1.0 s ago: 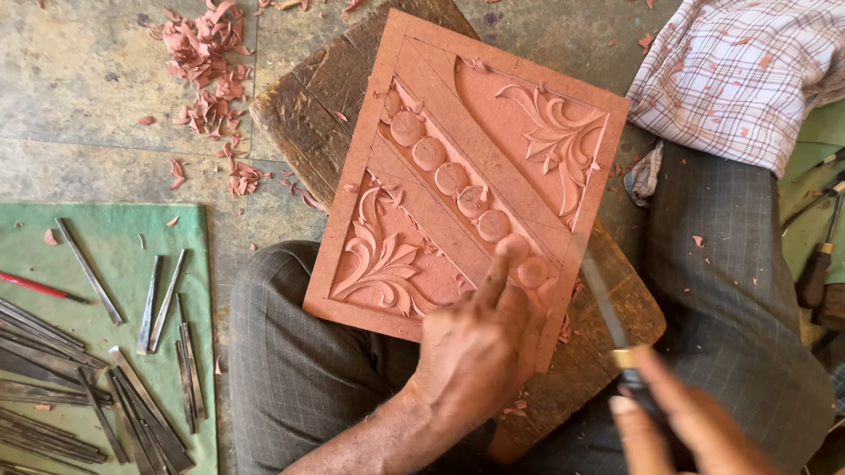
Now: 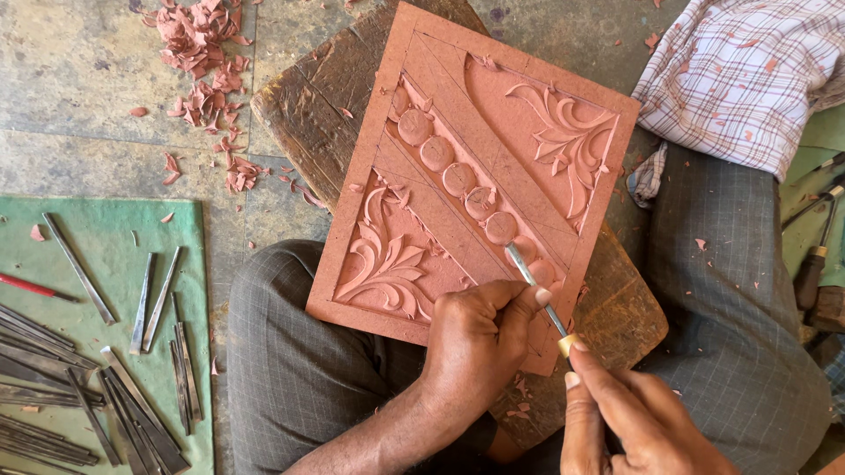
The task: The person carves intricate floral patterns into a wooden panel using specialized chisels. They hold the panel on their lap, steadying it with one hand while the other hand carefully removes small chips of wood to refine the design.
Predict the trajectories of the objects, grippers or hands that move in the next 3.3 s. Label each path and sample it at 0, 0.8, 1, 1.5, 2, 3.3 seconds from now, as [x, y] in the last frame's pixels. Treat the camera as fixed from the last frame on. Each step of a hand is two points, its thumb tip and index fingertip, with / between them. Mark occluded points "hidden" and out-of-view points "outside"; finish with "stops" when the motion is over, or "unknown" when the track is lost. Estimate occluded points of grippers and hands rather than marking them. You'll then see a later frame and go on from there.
chisel with black handle and brass ferrule: [564, 336] [565, 324] [603, 313] [560, 340] [551, 328] [633, 345]
left hand: [541, 291]/[534, 304] [541, 285]/[535, 305] [535, 286]/[537, 288] [534, 291]/[522, 317] [529, 283]/[525, 305] [541, 339]/[543, 330]
right hand: [572, 380]/[582, 345] [580, 367]/[583, 331] [617, 366]/[631, 322] [572, 395]/[577, 357] [567, 381]/[561, 337] [649, 388]/[660, 350]

